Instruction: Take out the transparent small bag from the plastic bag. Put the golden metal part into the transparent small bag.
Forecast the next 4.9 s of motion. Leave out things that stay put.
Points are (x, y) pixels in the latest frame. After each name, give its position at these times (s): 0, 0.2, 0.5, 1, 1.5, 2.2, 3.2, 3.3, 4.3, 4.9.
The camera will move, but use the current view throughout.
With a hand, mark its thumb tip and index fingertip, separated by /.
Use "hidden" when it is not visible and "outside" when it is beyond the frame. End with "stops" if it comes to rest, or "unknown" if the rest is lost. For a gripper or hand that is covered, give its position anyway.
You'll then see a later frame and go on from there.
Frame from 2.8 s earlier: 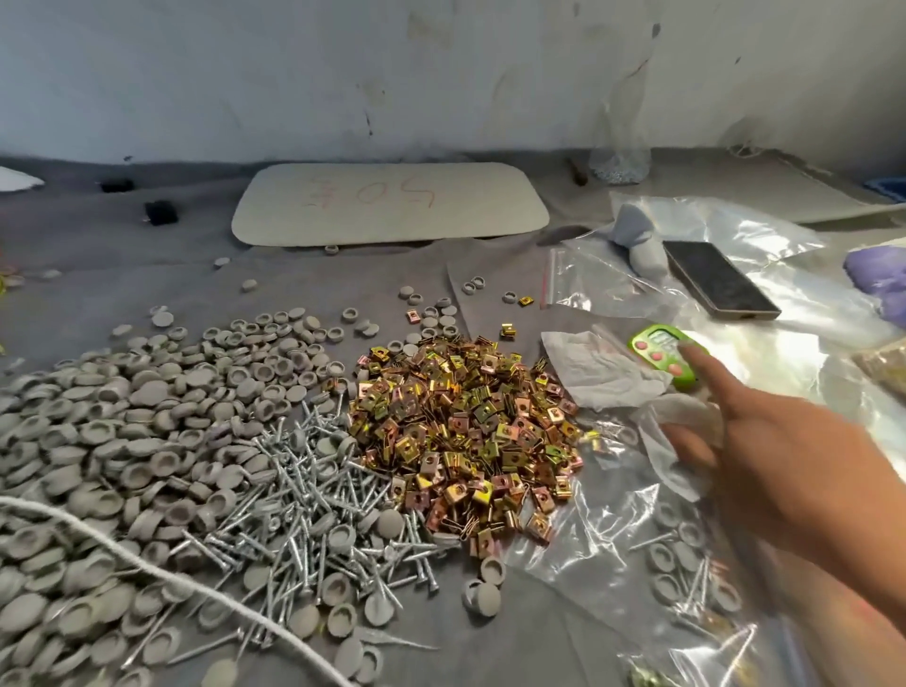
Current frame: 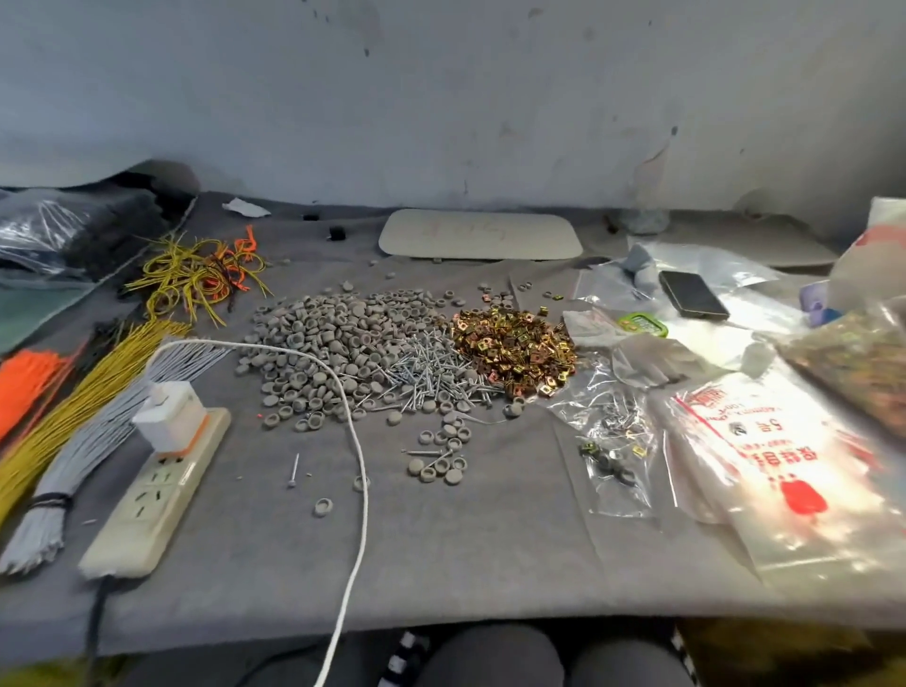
plastic zip bag with red print: (779, 467) (779, 467) (779, 467) (800, 456) (698, 444) (693, 387) (725, 399) (629, 341) stops
small transparent zip bag: hidden hidden hidden hidden hidden hidden (794, 338) (758, 336) (421, 319) (420, 327)

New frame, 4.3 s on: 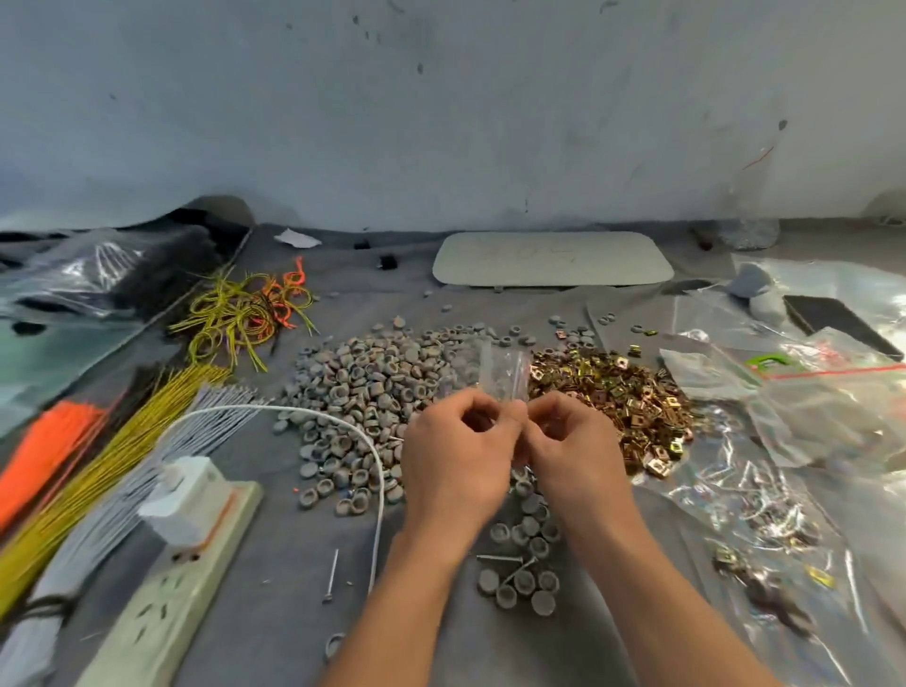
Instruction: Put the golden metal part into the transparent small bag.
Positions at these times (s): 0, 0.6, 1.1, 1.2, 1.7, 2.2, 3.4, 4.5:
small transparent zip bag: (488, 374) (487, 383) (486, 393) (487, 400) (477, 436) (481, 442) (487, 461) (483, 467)
left hand: (521, 396)/(508, 417) (511, 434)/(531, 421) (522, 437)/(507, 443) (515, 452)/(503, 457) (441, 430)/(435, 445) (445, 426)/(460, 418) (503, 498)/(496, 422) (522, 482)/(505, 434)
right hand: (509, 413)/(509, 427) (535, 438)/(504, 428) (505, 423)/(502, 444) (500, 431)/(502, 455) (513, 428)/(515, 460) (492, 442)/(502, 434) (600, 444)/(575, 423) (499, 454)/(488, 451)

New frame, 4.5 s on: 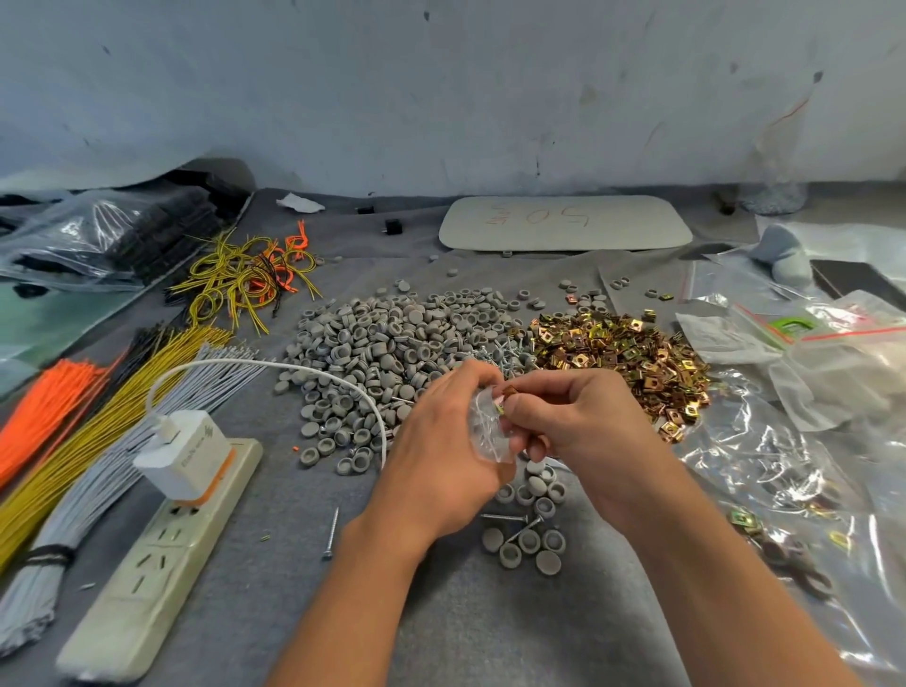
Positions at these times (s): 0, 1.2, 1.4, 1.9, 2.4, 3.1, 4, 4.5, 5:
small transparent zip bag: (488, 425) (464, 393) (437, 386) (447, 378) (475, 394) (445, 383) (457, 399) (462, 400) (447, 380)
golden metal clip: hidden hidden hidden (582, 364) (486, 391) hidden hidden hidden hidden
handful of golden metal clips: hidden hidden hidden hidden hidden hidden (606, 391) (647, 380) (575, 389)
left hand: (530, 441)/(513, 392) (507, 418)/(485, 367) (464, 365)/(461, 348) (496, 378)/(463, 338) (536, 405)/(505, 358) (418, 331)/(475, 335) (479, 360)/(486, 360) (474, 362)/(487, 359) (493, 369)/(479, 356)
right hand: (506, 411)/(494, 408) (568, 365)/(555, 357) (624, 413)/(608, 371) (591, 366)/(589, 355) (504, 365)/(487, 351) (637, 409)/(619, 385) (599, 367)/(575, 356) (634, 375)/(627, 332) (598, 345)/(545, 359)

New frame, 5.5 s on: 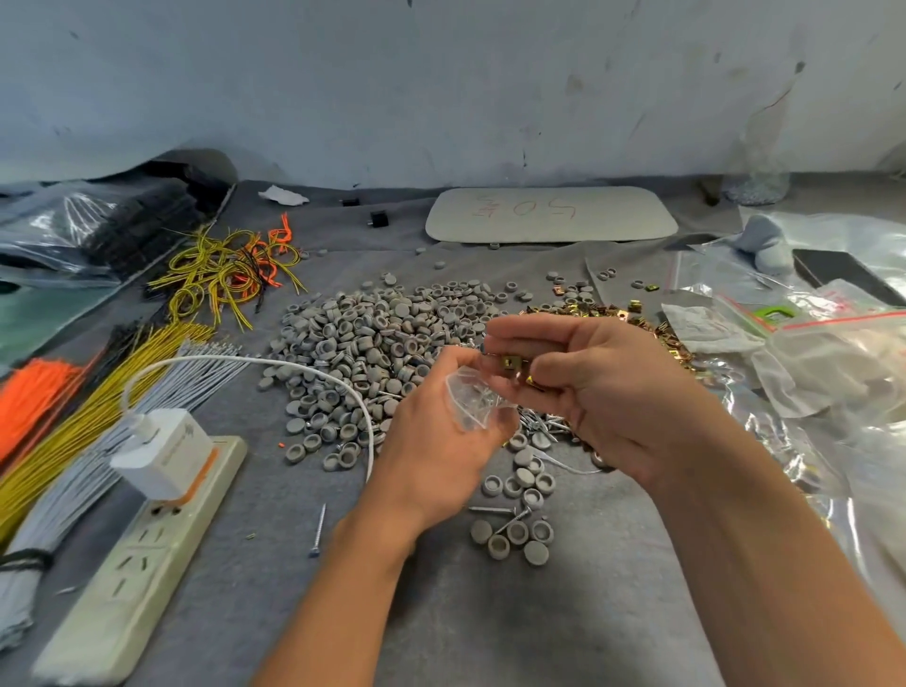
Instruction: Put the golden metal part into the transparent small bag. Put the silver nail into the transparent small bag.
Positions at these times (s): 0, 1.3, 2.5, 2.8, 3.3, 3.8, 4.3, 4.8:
small transparent zip bag: (477, 399) (467, 388) (492, 377) (470, 425) (494, 397) (375, 378) (418, 377) (427, 382)
handful of golden metal clips: (518, 371) hidden (501, 379) (463, 452) (493, 449) (401, 434) hidden hidden
left hand: (516, 404)/(496, 373) (515, 397)/(494, 370) (544, 417)/(503, 327) (389, 314)/(432, 315) (541, 485)/(508, 307) (410, 363)/(403, 318) (436, 391)/(424, 345) (443, 397)/(434, 352)
right hand: (528, 385)/(489, 342) (582, 365)/(573, 346) (509, 347)/(507, 360) (504, 347)/(498, 358) (496, 355)/(482, 365) (530, 413)/(506, 397) (512, 396)/(492, 384) (501, 395)/(490, 385)

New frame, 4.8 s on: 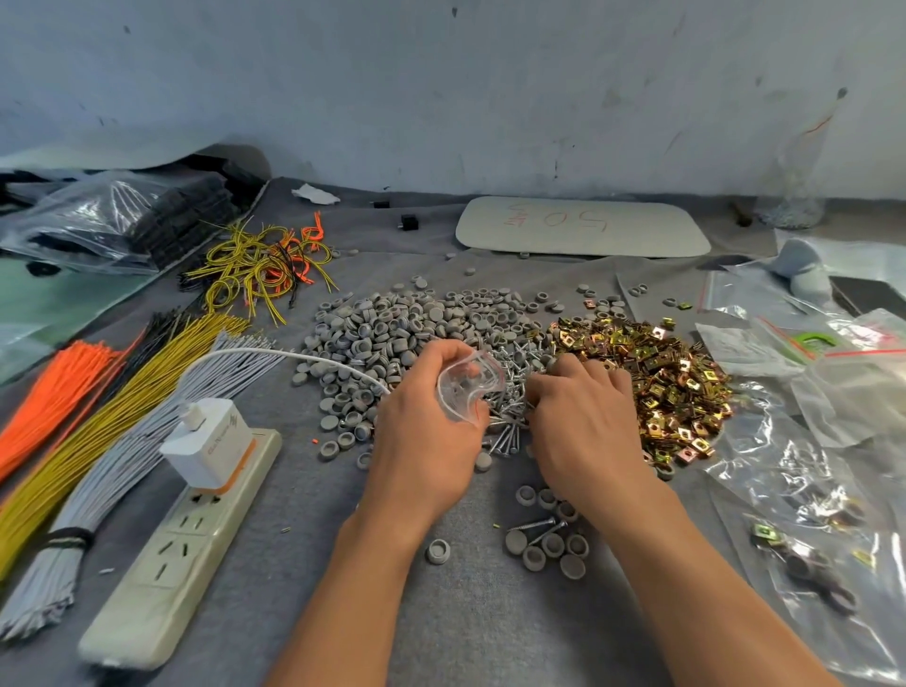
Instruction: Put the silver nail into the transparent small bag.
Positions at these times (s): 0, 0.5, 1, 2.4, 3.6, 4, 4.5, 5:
small transparent zip bag: (469, 388) (475, 390) (505, 404) (459, 391) (476, 388) (484, 399) (489, 399) (462, 380)
silver nail: hidden (556, 368) (520, 391) hidden hidden hidden hidden hidden
silver nail: hidden hidden hidden hidden (524, 313) (489, 370) hidden hidden
left hand: (482, 404)/(478, 358) (491, 410)/(484, 360) (536, 428)/(517, 364) (495, 387)/(480, 341) (520, 402)/(493, 357) (547, 419)/(512, 360) (546, 411)/(520, 362) (497, 377)/(474, 334)
right hand: (537, 405)/(525, 395) (555, 373)/(553, 377) (528, 374)/(533, 370) (538, 417)/(524, 418) (531, 321)/(522, 338) (491, 389)/(476, 388) (506, 385)/(483, 405) (541, 412)/(529, 386)

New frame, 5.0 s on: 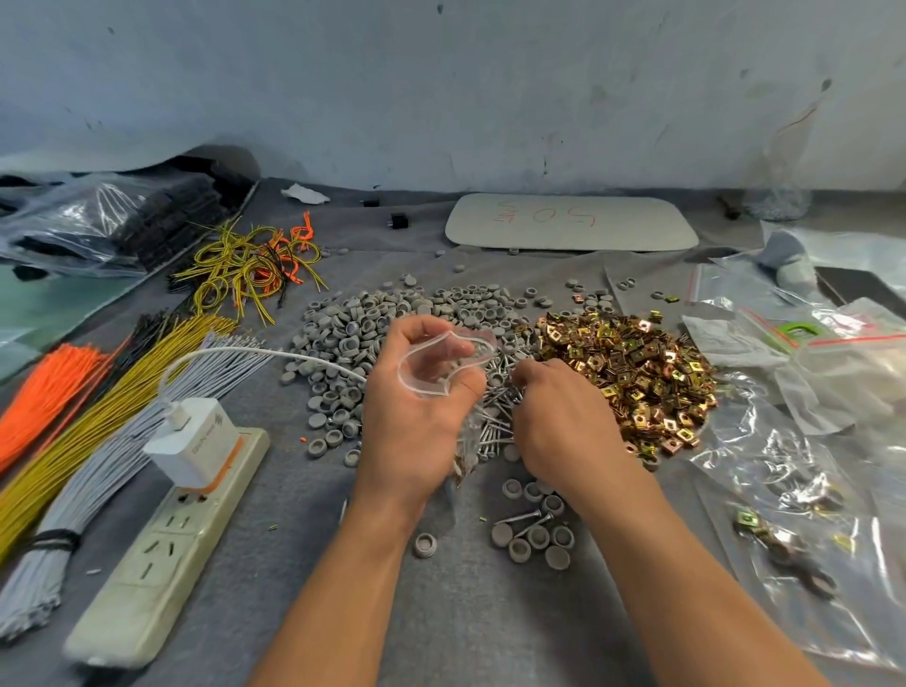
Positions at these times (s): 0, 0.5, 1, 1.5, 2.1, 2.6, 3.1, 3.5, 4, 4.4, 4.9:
small transparent zip bag: (444, 374) (453, 376) (457, 377) (458, 379) (462, 378) (463, 386) (409, 331) (383, 330) (402, 340) (429, 344) (503, 377)
silver nail: hidden hidden hidden hidden (540, 361) (462, 374) hidden hidden hidden hidden hidden
handful of gray plastic caps: hidden hidden hidden hidden hidden hidden hidden hidden hidden (505, 329) (545, 345)
left hand: (480, 371)/(456, 328) (490, 381)/(465, 337) (490, 385)/(466, 340) (492, 385)/(467, 341) (496, 388)/(470, 343) (531, 394)/(495, 347) (447, 329)/(419, 286) (413, 326)/(378, 284) (427, 345)/(399, 304) (451, 354)/(426, 307) (529, 397)/(506, 326)
right hand: (528, 406)/(516, 380) (556, 407)/(539, 412) (545, 404)/(535, 403) (521, 381)/(527, 379) (550, 356)/(546, 349) (471, 382)/(459, 368) (498, 378)/(475, 369) (415, 339)/(417, 314) (443, 325)/(440, 334) (498, 320)/(492, 320) (539, 350)/(536, 350)

